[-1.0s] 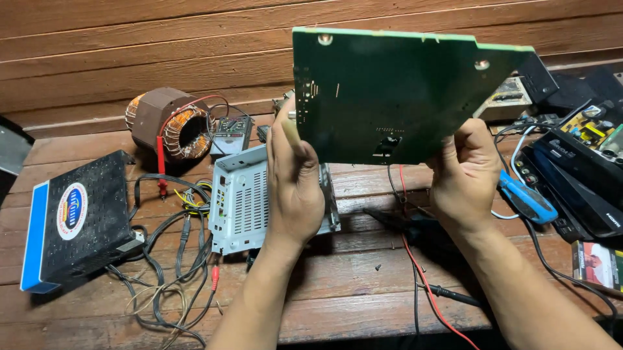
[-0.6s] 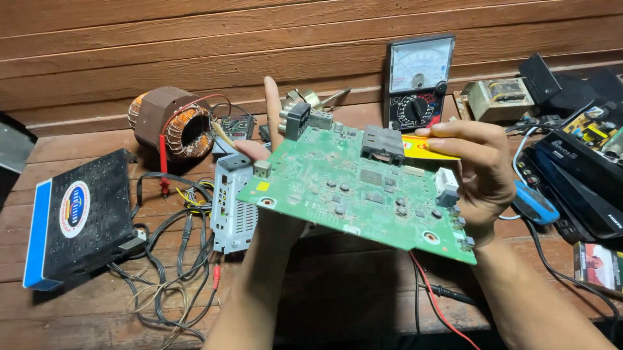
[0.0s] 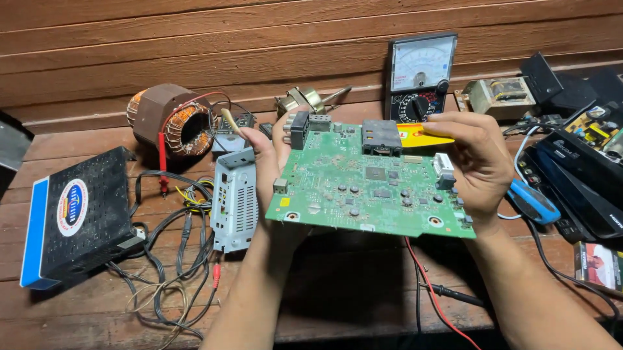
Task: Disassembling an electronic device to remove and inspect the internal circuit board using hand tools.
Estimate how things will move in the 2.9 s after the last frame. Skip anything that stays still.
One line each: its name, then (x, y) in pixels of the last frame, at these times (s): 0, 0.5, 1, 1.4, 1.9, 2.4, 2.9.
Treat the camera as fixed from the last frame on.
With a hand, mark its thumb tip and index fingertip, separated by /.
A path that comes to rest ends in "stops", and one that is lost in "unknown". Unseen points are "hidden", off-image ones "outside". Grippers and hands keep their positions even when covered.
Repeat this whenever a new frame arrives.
green circuit board: (369, 179) (372, 173) (375, 165) (389, 179) (383, 177) (379, 176) (373, 180)
yellow smart card with white back: (414, 135) (415, 121) (419, 122) (425, 135) (457, 122) (458, 127) (413, 129)
left hand: (246, 128)/(308, 103) (305, 130)/(303, 99) (326, 140)/(313, 108) (335, 137)/(321, 117) (323, 136)/(311, 123) (318, 136)/(307, 124) (325, 134)/(314, 120)
right hand: (432, 139)/(431, 127) (457, 126)/(449, 98) (437, 122)/(451, 115) (446, 121)/(446, 140) (501, 100)/(485, 122) (496, 129)/(493, 126) (432, 152)/(433, 136)

